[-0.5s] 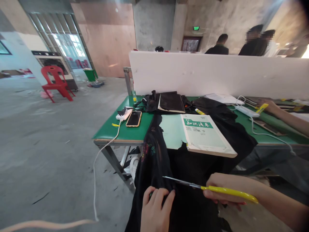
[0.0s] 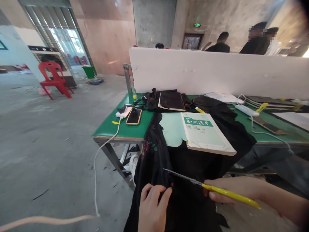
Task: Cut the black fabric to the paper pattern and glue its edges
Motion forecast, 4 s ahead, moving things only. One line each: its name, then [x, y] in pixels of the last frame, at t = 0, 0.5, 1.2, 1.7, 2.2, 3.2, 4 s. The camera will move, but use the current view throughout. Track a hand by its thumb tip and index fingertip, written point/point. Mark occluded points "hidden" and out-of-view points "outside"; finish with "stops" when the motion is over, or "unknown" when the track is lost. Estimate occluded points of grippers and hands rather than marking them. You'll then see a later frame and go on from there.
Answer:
scissors with yellow and red handles: [200, 184] [197, 182] [191, 179] [184, 178] [181, 178] [180, 173] [172, 171]
black fabric with floral print: [155, 152] [155, 153] [152, 154] [151, 154] [150, 155] [148, 154] [147, 154]
left hand: [163, 193]/[172, 189] [167, 197]/[174, 193] [165, 203]/[174, 196] [170, 204]/[177, 199] outside/[177, 202] outside/[177, 209] outside/[176, 211]

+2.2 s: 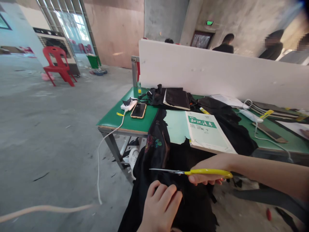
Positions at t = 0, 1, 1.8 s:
scissors with yellow and red handles: [186, 173] [186, 168] [178, 165]
left hand: [188, 222]/[181, 194] [190, 231]/[182, 200] [186, 224]/[181, 202]
right hand: [189, 180]/[202, 186] [187, 173]/[202, 181] [183, 178]/[194, 173]

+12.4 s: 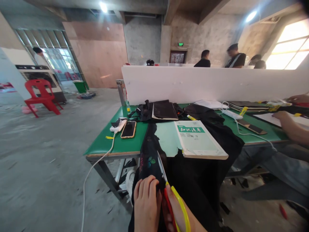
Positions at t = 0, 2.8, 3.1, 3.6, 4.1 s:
scissors with yellow and red handles: [167, 184] [164, 173] [163, 171] [163, 169] [162, 166]
right hand: [167, 185]/[163, 207] [164, 169]/[161, 197] unknown

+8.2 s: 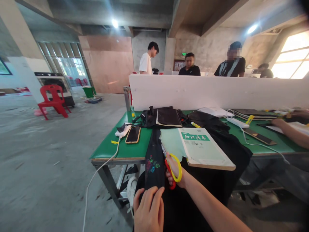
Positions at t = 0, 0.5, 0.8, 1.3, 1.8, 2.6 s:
scissors with yellow and red handles: hidden [170, 162] [178, 163] [178, 171] [191, 152] [174, 168]
left hand: [156, 197]/[165, 189] [155, 196]/[163, 188] [154, 194]/[159, 185] [152, 191]/[156, 183] stops

